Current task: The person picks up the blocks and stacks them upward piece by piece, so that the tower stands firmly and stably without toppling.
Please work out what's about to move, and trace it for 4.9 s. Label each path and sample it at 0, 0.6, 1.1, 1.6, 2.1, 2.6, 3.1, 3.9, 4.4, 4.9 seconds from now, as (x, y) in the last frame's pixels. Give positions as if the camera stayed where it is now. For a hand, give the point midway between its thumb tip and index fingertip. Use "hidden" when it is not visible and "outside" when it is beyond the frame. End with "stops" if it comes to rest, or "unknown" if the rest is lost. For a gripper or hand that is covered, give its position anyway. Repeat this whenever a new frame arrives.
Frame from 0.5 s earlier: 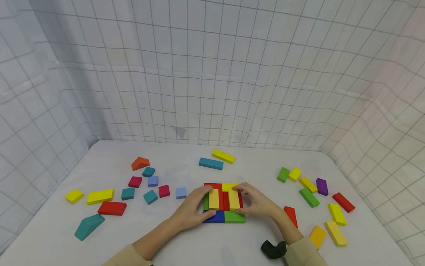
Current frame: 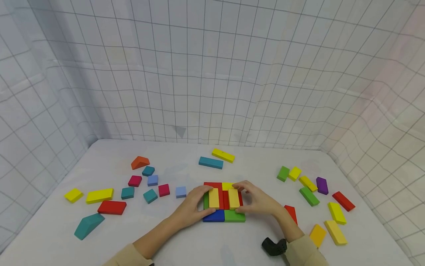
long yellow block: (223, 155) (223, 155) (223, 156) (231, 161) (230, 167) (226, 190) stops
right hand: (227, 195) (227, 162) (223, 161) (229, 164) (231, 170) (227, 191) (225, 193) (226, 184) (220, 166) (214, 168)

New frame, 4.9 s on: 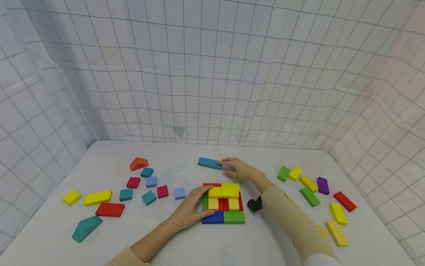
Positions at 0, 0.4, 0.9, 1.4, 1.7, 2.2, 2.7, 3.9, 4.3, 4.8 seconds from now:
long teal block: (210, 163) (216, 166) (222, 166) (227, 194) (226, 203) stops
green block: (283, 174) (283, 174) (283, 174) (283, 174) (283, 174) (283, 174) (283, 174) (283, 173) (277, 168) (229, 187)
right hand: (213, 168) (218, 171) (224, 169) (231, 194) (229, 203) (228, 201) (226, 198) (276, 173) (268, 169) (222, 188)

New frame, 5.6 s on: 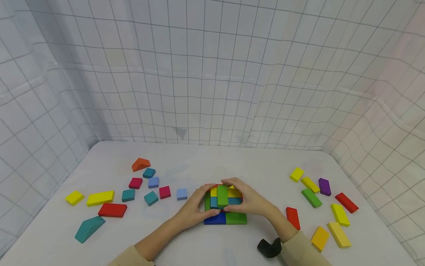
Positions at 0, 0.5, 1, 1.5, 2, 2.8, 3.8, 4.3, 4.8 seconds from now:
green block: (311, 198) (311, 198) (311, 197) (306, 200) (266, 190) (233, 196) stops
right hand: (218, 193) (284, 182) (304, 196) (298, 199) (259, 191) (224, 196) (232, 191) (276, 208) (281, 215)

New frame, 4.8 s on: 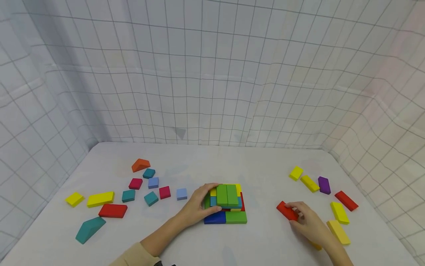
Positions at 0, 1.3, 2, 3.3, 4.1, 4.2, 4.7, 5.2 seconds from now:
red block: (288, 211) (228, 186) stops
short yellow block: (296, 173) (296, 173) (296, 173) (282, 170) (234, 196) (232, 198) (229, 196) (229, 197)
right hand: (281, 213) (224, 188) (245, 170) (278, 171) (232, 197) (230, 199) (228, 197) (228, 192)

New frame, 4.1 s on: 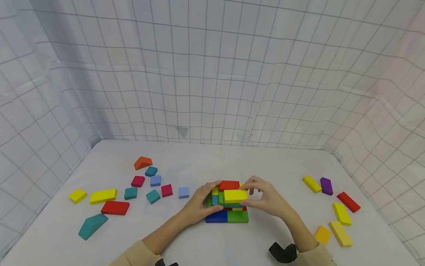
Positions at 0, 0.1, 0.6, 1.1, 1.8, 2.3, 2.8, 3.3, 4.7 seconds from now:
short yellow block: (312, 184) (312, 184) (312, 184) (312, 184) (312, 184) (312, 184) (312, 184) (311, 183) (232, 183)
right hand: (233, 196) (232, 198) (230, 196) (230, 191) (229, 191) (251, 177) (307, 180) (304, 185) (227, 184)

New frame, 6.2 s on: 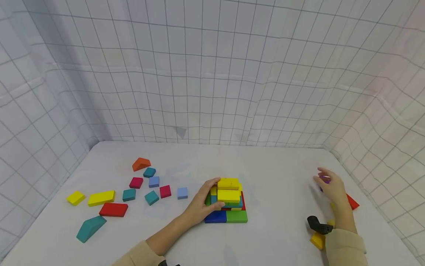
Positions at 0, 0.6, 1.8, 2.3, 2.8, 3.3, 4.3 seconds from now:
purple block: (324, 180) (317, 183) (241, 192) (232, 195) stops
right hand: (308, 172) (310, 183) (237, 192) (228, 197) (226, 196) (226, 195) (310, 228)

